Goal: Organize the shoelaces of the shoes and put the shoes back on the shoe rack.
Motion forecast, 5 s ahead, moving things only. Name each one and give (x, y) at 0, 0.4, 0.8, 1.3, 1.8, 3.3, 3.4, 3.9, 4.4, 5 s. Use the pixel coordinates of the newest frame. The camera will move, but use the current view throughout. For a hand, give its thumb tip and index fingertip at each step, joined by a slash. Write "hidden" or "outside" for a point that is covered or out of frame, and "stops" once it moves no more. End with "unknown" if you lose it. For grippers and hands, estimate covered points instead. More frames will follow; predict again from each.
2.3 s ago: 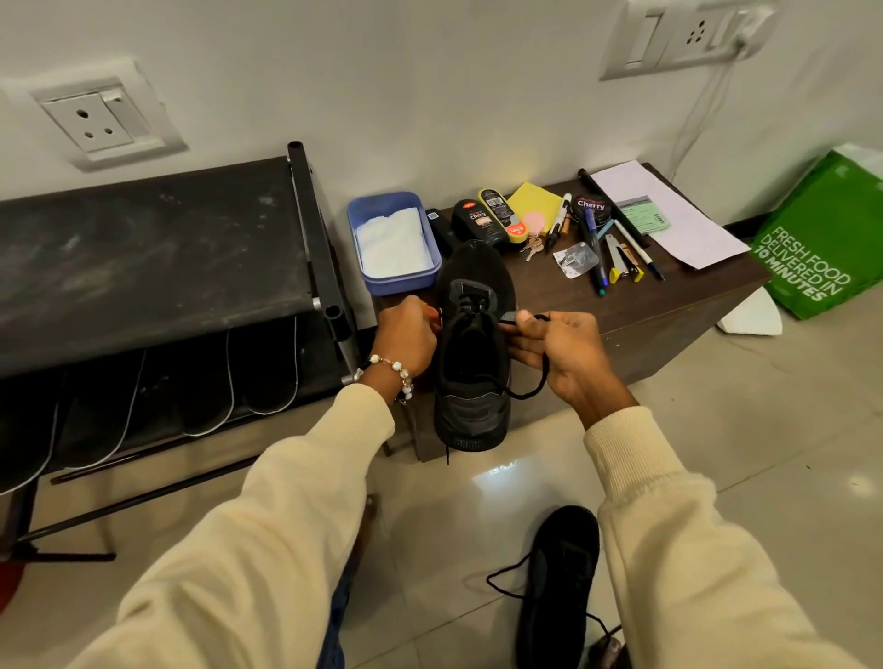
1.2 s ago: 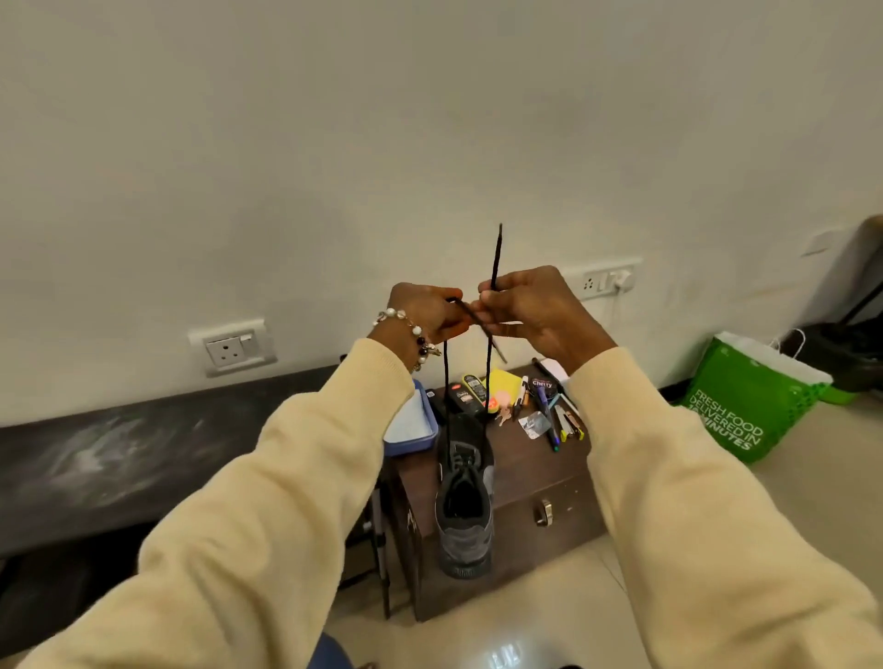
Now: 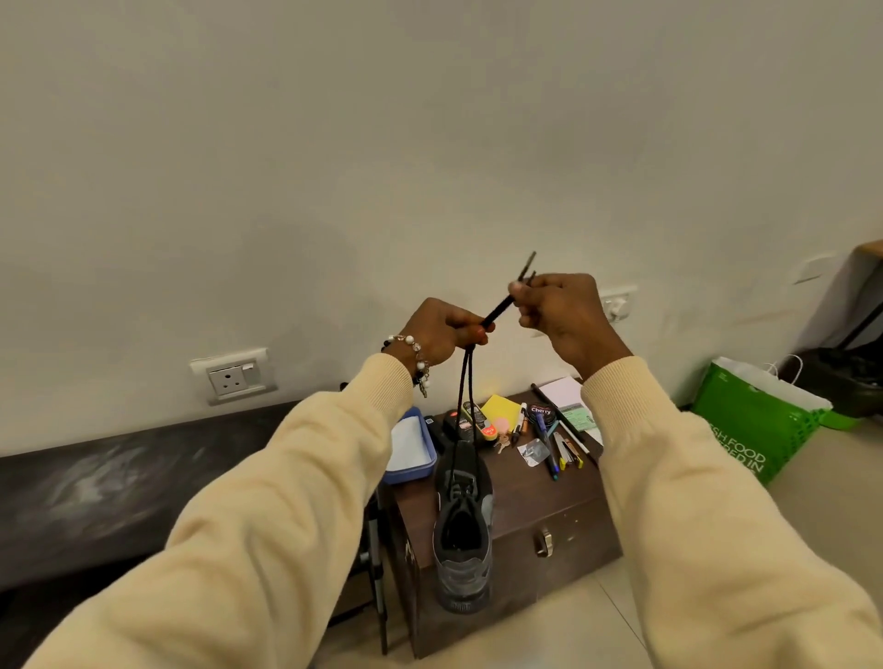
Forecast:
left hand: (479, 334)/(485, 326) (484, 339)/(491, 327) (429, 390)/(438, 387) (466, 414)/(469, 412) (462, 419)/(474, 414) (486, 497)/(465, 477) (490, 502)/(464, 476) (460, 481)/(456, 479) (466, 494)/(460, 476) (438, 512)/(435, 508)
right hand: (509, 291)/(512, 291) (465, 377)/(462, 381) (459, 382)/(462, 377) (489, 388)/(490, 385) (456, 442)/(453, 435) (466, 459)/(463, 457) (464, 457)/(464, 453) (476, 462)/(475, 457) (473, 493)/(470, 485) (464, 519)/(458, 507)

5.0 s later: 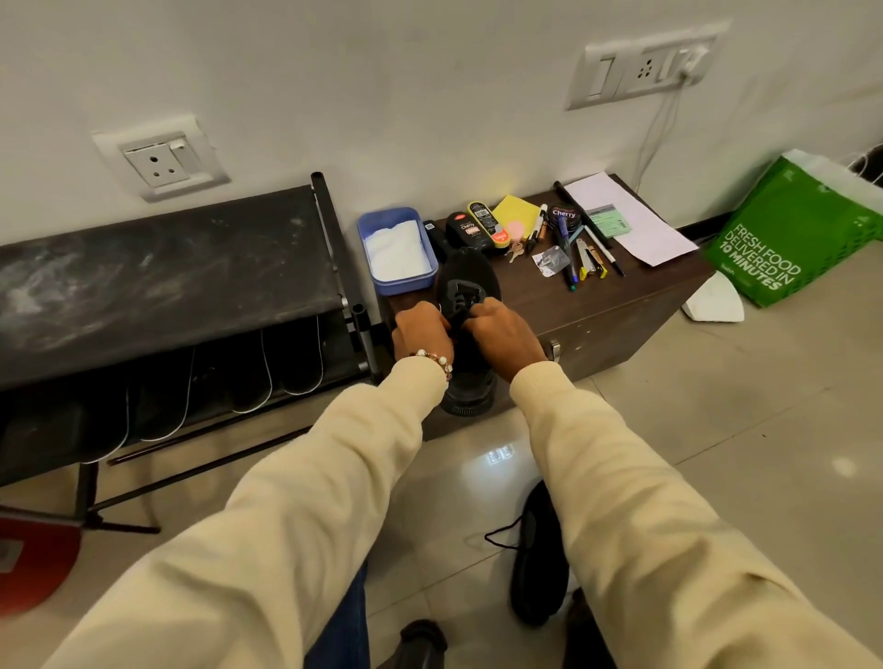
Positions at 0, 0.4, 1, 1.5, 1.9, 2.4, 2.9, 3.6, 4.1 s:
black sneaker with laces: (466, 331) (467, 332) (468, 331) (471, 331) (467, 330) (468, 328) (467, 327) (468, 333) (533, 440)
left hand: (440, 325)/(436, 320) (444, 318)/(444, 302) (449, 330)/(451, 331) (449, 325)/(450, 321) (454, 337)/(434, 312) (455, 334)/(436, 330) (455, 346)/(432, 338) (465, 348)/(443, 357) (546, 475)/(498, 463)
right hand: (469, 332)/(463, 319) (469, 336)/(460, 324) (478, 329)/(475, 321) (479, 326)/(474, 315) (472, 336)/(493, 305) (481, 329)/(494, 325) (484, 341)/(506, 331) (478, 353)/(496, 340) (564, 482)/(578, 468)

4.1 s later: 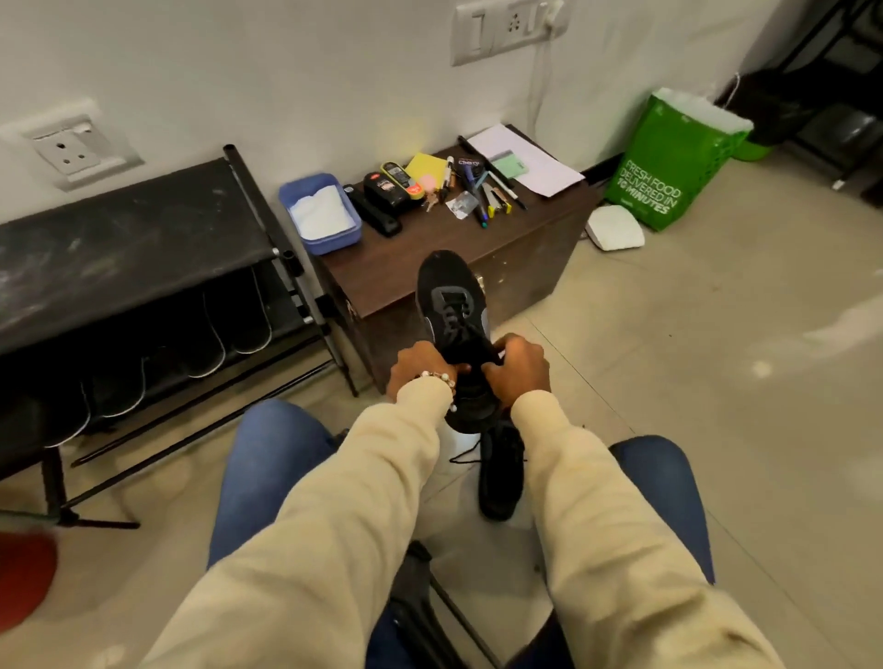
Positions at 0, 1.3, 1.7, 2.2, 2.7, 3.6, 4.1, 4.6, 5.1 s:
black sneaker with laces: (458, 338) (585, 450) (571, 446) (555, 434) (569, 441) (547, 429) (546, 434) (546, 434) hidden
black sneaker with laces: (501, 469) (509, 443) (475, 438) (472, 437) (472, 438) (472, 438) (467, 445) (477, 392) (421, 294)
left hand: (472, 362)/(434, 364) (499, 473)/(501, 447) (462, 461)/(466, 442) (463, 463)/(454, 437) (512, 475)/(515, 463) (462, 432)/(445, 430) (447, 465)/(447, 471) (472, 403)/(455, 401) (409, 303)/(391, 290)
right hand: (486, 365)/(498, 354) (582, 503)/(594, 495) (570, 500)/(591, 490) (566, 481)/(573, 470) (575, 501)/(591, 483) (535, 459)/(539, 452) (484, 471)/(490, 466) (497, 410)/(503, 411) (444, 309)/(447, 314)

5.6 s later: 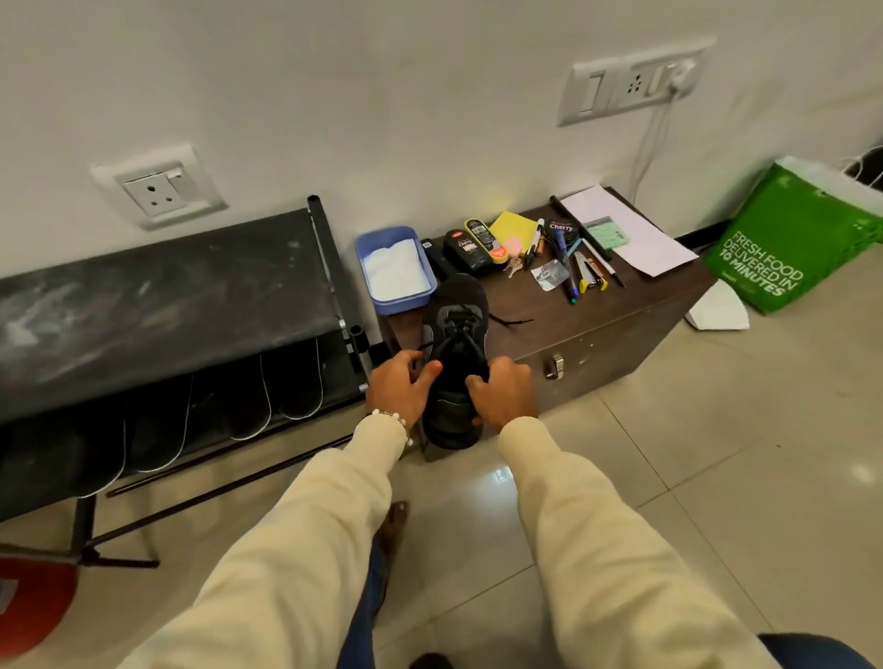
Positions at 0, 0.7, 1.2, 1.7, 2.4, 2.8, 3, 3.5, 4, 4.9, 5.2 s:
left hand: (436, 361)/(422, 358) (440, 316)/(449, 318) (447, 324)/(451, 324) (439, 319)/(443, 321) (437, 319)/(444, 318) (437, 318)/(444, 316) (438, 328)/(452, 325) (448, 333)/(453, 324) (445, 328)/(451, 323) (446, 326)/(452, 323) (441, 322)/(444, 322)
right hand: (473, 376)/(485, 381) (472, 321)/(470, 322) (476, 323)/(471, 326) (480, 323)/(471, 322) (489, 327)/(477, 323) (483, 324)/(483, 317) (477, 336)/(467, 325) (476, 332)/(468, 334) (476, 336)/(468, 329) (476, 327)/(470, 328) (481, 329)/(474, 327)

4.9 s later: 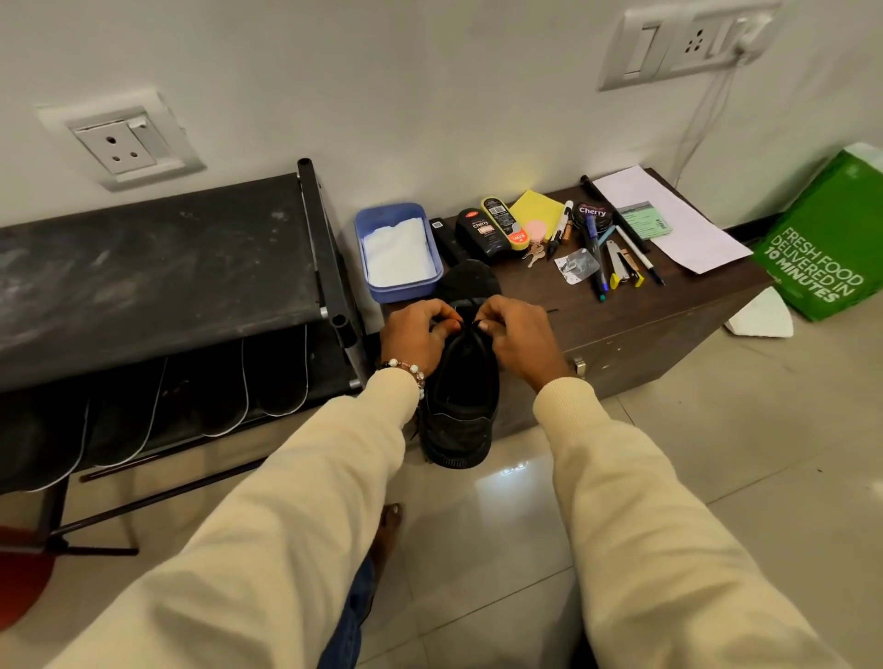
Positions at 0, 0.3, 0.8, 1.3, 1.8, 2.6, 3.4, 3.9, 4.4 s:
left hand: (451, 319)/(459, 317) (446, 314)/(450, 314) (457, 334)/(467, 327) (438, 319)/(443, 319) (441, 326)/(451, 323) (447, 326)/(453, 320) (442, 348)/(450, 339) (411, 333)/(404, 323) (440, 319)/(433, 318)
right hand: (487, 323)/(480, 323) (492, 326)/(484, 323) (484, 335)/(478, 324) (499, 326)/(491, 329) (500, 330)/(491, 332) (489, 344)/(483, 336) (496, 341)/(497, 342) (525, 338)/(532, 335) (511, 315)/(533, 324)

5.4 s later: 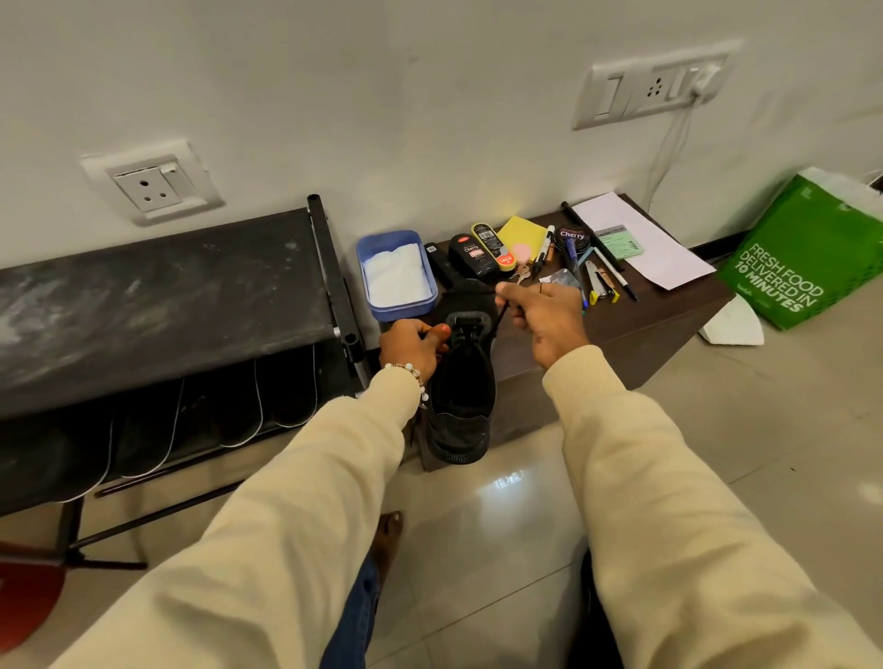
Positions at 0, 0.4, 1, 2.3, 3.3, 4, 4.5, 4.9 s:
black sneaker with laces: (461, 372) (461, 370) (462, 372) (465, 395) (464, 385) (461, 377) stops
left hand: (446, 325)/(444, 341) (444, 324)/(443, 340) (431, 283)/(438, 296) outside (494, 110)/(501, 92) (489, 100)/(497, 82) (406, 149)/(415, 144) (459, 279)/(472, 290)
right hand: (497, 288)/(510, 294) (542, 231)/(551, 212) (512, 282)/(509, 271) outside outside (468, 214)/(465, 199) (476, 216)/(470, 212) (467, 230)/(452, 223)

